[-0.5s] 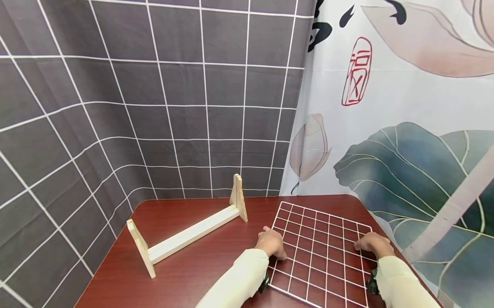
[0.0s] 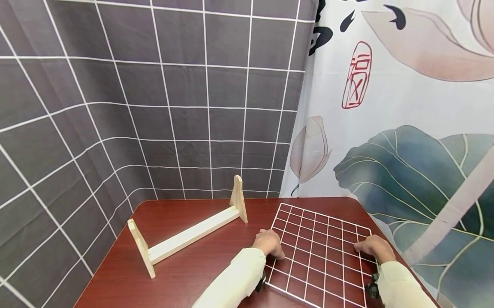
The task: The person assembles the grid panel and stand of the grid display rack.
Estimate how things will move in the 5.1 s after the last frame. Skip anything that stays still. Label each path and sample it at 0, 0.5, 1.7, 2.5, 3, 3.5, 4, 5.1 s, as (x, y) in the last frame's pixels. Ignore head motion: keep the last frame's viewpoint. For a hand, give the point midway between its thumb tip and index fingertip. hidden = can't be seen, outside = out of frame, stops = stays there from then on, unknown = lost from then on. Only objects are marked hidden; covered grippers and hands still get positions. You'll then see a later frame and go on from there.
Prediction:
white wire grid panel: (319, 256) (317, 249) (315, 221) (308, 200) (305, 188) (300, 175) (294, 169) (290, 167)
left hand: (279, 253) (276, 246) (270, 221) (263, 205) (257, 195) (250, 183) (244, 179) (244, 180)
right hand: (367, 249) (369, 242) (367, 198) (366, 176) (364, 163) (360, 152) (354, 147) (308, 156)

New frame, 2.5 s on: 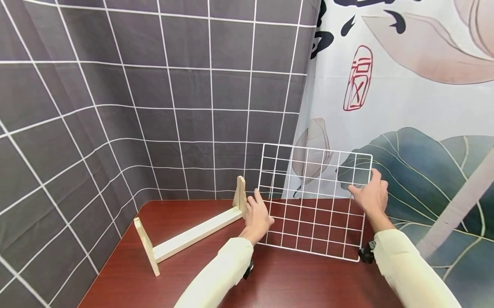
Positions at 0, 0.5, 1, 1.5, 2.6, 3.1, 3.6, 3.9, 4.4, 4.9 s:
white wire grid panel: (310, 200) (307, 189) (302, 175) (296, 170) (292, 167) (294, 169) (298, 169) stops
left hand: (266, 205) (260, 196) (253, 184) (247, 180) (247, 180) (248, 180) (250, 180) (251, 182) (251, 183) (235, 188)
right hand: (368, 178) (365, 164) (362, 153) (355, 148) (310, 157) (298, 158) stops

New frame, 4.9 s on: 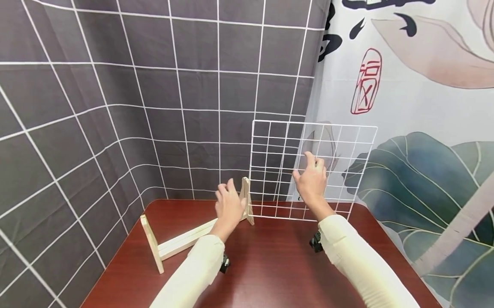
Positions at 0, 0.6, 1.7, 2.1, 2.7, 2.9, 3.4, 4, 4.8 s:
light wooden stand: (202, 232) (202, 232) (203, 232) (204, 231) (211, 226) (212, 225) (221, 221) (232, 218) (251, 216)
left hand: (240, 189) (185, 196) (145, 220) (147, 221) (156, 210) (160, 208) (170, 202) (184, 195) (206, 190)

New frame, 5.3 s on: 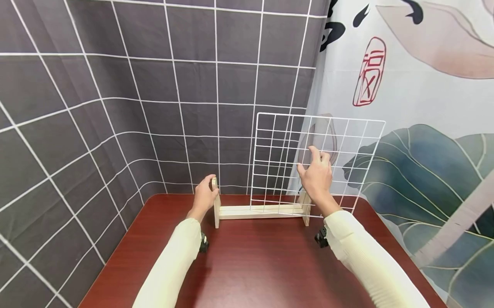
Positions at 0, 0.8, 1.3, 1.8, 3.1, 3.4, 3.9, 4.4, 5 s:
white wire grid panel: (311, 167) (311, 165) (309, 158) (299, 140) (288, 143) (286, 146) (285, 151) stops
light wooden stand: (262, 211) (275, 214) stops
left hand: (218, 182) (233, 182) (234, 183) (234, 183) (234, 183) (234, 183) (234, 183) (235, 178) (234, 140)
right hand: (308, 155) (308, 154) (306, 146) (295, 126) (283, 129) (283, 133) (281, 139) stops

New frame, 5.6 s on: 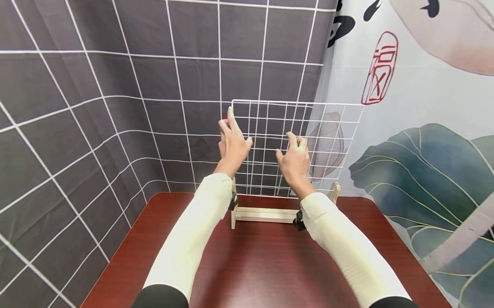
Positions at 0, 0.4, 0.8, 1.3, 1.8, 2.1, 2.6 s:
right hand: (286, 141) (285, 141) (295, 139) (350, 125) stops

